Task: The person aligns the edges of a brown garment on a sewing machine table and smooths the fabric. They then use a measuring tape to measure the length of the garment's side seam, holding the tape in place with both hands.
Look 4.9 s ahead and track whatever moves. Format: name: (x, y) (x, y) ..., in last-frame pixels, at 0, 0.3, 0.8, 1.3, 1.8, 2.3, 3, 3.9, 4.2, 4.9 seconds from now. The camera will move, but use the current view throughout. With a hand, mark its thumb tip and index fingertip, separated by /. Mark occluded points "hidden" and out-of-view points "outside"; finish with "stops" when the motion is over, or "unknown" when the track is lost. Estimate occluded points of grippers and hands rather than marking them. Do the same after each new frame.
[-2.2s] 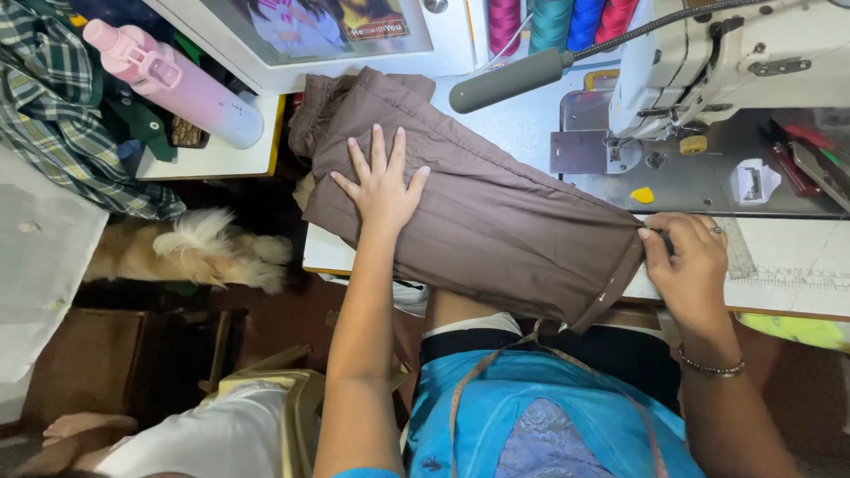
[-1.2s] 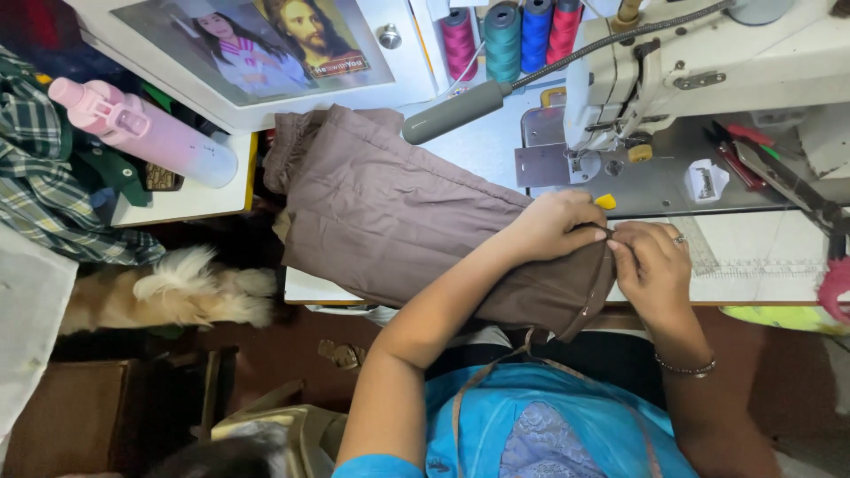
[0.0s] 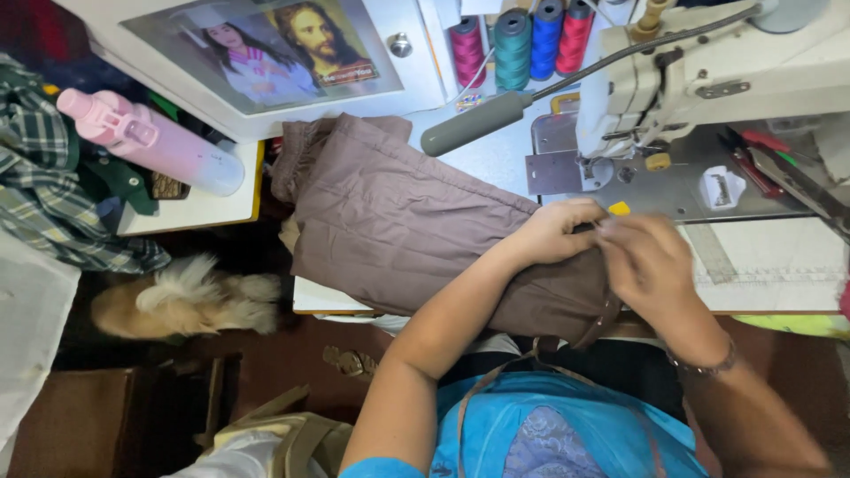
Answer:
small silver safety pin: (602, 316) (602, 316) (602, 316) (602, 316) (602, 316) (602, 291) (597, 296) hidden hidden hidden
left hand: (604, 236)/(611, 226) (616, 232)/(583, 228) (594, 218)/(602, 212) (598, 228)/(604, 215) (602, 229)/(605, 215) (581, 208)/(580, 202) (583, 208)/(586, 202) (573, 213)/(569, 211) (578, 211)/(577, 205) (525, 182)/(513, 177)
right hand: (607, 237)/(602, 229) (494, 106)/(494, 113) (484, 93)/(481, 91) (517, 174)/(489, 164) (616, 248)/(627, 202) (600, 299)/(608, 292) (595, 303)/(605, 305) (483, 104)/(475, 102) (495, 133)/(489, 123) (565, 282)/(564, 250)

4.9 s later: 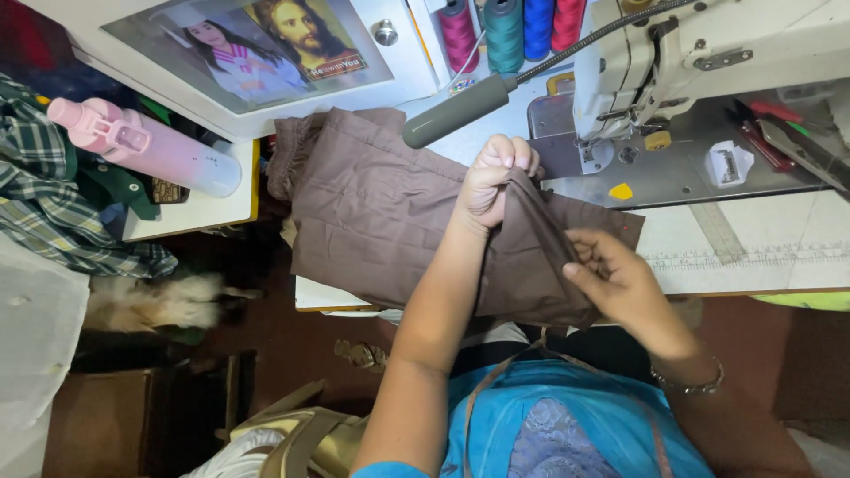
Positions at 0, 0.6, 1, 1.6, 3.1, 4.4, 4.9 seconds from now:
brown garment: (436, 223) (433, 226) (428, 227) (432, 227) (443, 236) (480, 274) (468, 257)
left hand: (518, 170)/(505, 165) (520, 167)/(511, 166) (528, 169)/(519, 166) (552, 170)/(560, 147) (600, 233)/(601, 204) (499, 232)/(493, 201) (423, 197)/(431, 176)
right hand: (564, 271)/(562, 239) (533, 235)/(533, 220) (546, 230)/(549, 224) (467, 84)/(455, 90) (590, 256)/(606, 203) (739, 349)/(729, 351) (730, 302)/(714, 301)

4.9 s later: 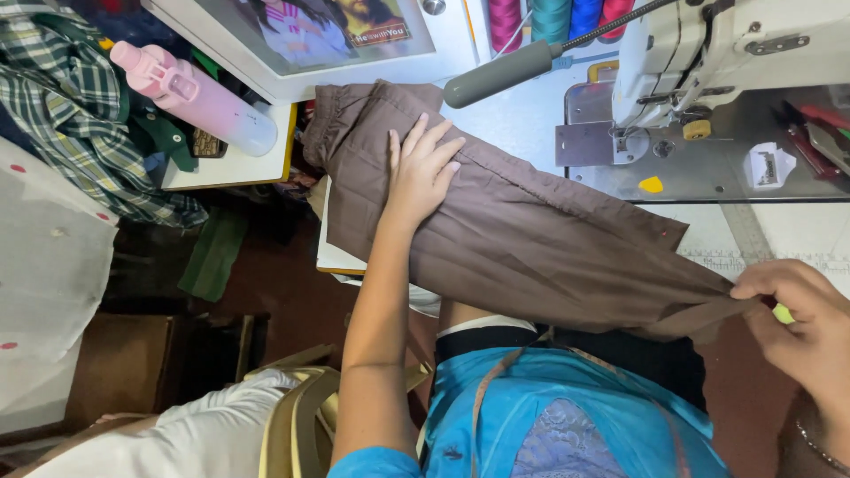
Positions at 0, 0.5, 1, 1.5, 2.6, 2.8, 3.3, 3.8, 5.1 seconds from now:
brown garment: (491, 228) (492, 230) (490, 228) (493, 217) (491, 205) (494, 207) (483, 205) (484, 206) (477, 204)
left hand: (454, 166)/(464, 146) (459, 160)/(469, 154) (444, 154)/(448, 156) (393, 159)/(405, 157) (433, 91)/(442, 82) (463, 110)/(466, 99) (462, 124)/(459, 119) (468, 125)/(462, 120) (627, 212)/(632, 202)
right hand: (754, 298)/(738, 294) (762, 312)/(763, 303) (760, 301)/(750, 292) (721, 306)/(711, 307) (732, 269)/(737, 257) (737, 248)/(722, 234) (725, 237)/(704, 217) (655, 294)/(647, 255) (696, 254)/(698, 247)

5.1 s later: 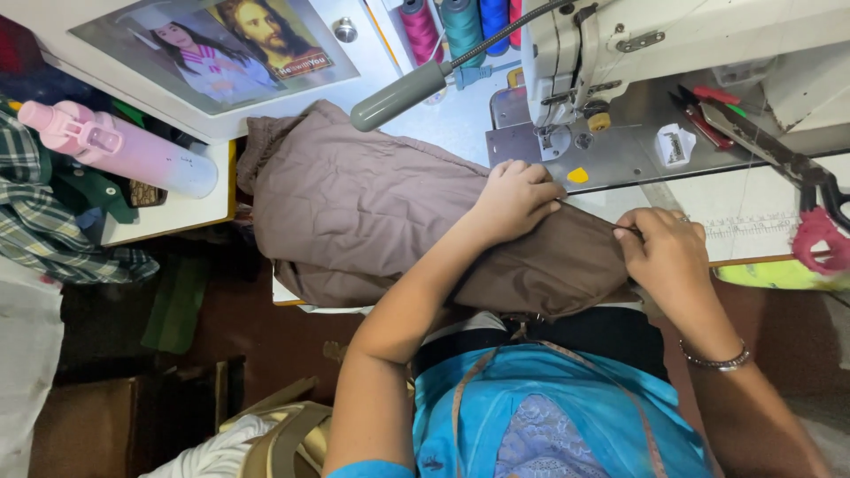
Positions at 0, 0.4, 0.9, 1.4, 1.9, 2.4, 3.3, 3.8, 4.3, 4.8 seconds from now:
left hand: (557, 206)/(561, 195) (556, 213)/(560, 210) (548, 207)/(560, 196) (574, 258)/(596, 225) (568, 253)/(591, 221) (575, 256)/(592, 212) (574, 265)/(594, 220) (554, 272)/(597, 229) (580, 282)/(612, 236) (546, 256)/(553, 236)
right hand: (623, 236)/(624, 229) (624, 231)/(626, 233) (625, 232)/(633, 236) (673, 215)/(662, 205) (645, 234)/(644, 214) (606, 235)/(608, 230) (607, 257)/(635, 200) (621, 267)/(651, 220) (637, 270)/(640, 224) (566, 261)/(565, 219)

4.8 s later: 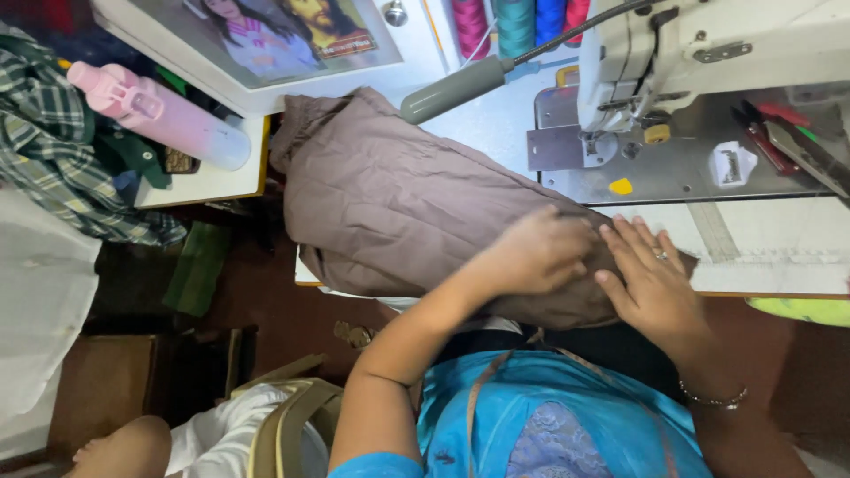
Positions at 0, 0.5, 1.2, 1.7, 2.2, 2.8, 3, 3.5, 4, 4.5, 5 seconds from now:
brown garment: (454, 212) (454, 215) (454, 211) (444, 198) (436, 194) (434, 196) (432, 195) (436, 196) (433, 194) (437, 195) (442, 213)
left hand: (580, 267)/(591, 247) (440, 135)/(439, 138) (503, 170)/(495, 165) (504, 189)/(516, 140) (523, 235)/(536, 195) (505, 272)/(496, 268) (501, 268)/(495, 264) (515, 290)/(506, 294) (491, 265)/(486, 218) (471, 255)/(469, 214) (446, 305)/(447, 300)
right hand: (601, 274)/(604, 230) (593, 278)/(600, 230) (568, 267)/(575, 221) (539, 250)/(559, 204) (533, 242)/(553, 192) (533, 243)/(550, 194) (532, 240)/(551, 194) (532, 241)/(551, 194) (530, 243)/(554, 194) (538, 244)/(561, 196) (636, 338)/(629, 325)

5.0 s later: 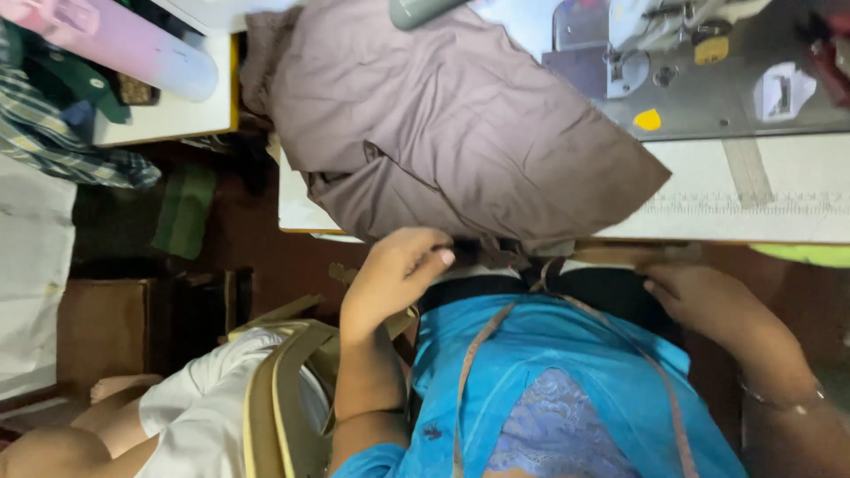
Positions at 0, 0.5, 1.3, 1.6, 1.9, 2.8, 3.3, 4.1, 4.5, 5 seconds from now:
measuring tape: (489, 327) (489, 327) (497, 297) (499, 343) (479, 347) (498, 273) (518, 233) (525, 215) (532, 218) (533, 217)
left hand: (448, 254)/(448, 248) (447, 287)/(454, 273) (476, 304)/(492, 294) (485, 329)/(511, 309) (497, 341)/(515, 334) (481, 311)/(476, 309) (484, 265)/(485, 262) (483, 250)/(474, 237) (479, 250)/(471, 238) (494, 239)/(469, 232)
right hand: (647, 286)/(639, 273) (600, 310)/(586, 294) (519, 309)/(512, 315) (537, 360)/(525, 357) (470, 399)/(458, 381) (549, 228)/(548, 228) (601, 165)/(600, 166) (589, 156)/(601, 159) (580, 186)/(594, 155) (567, 192)/(595, 152)

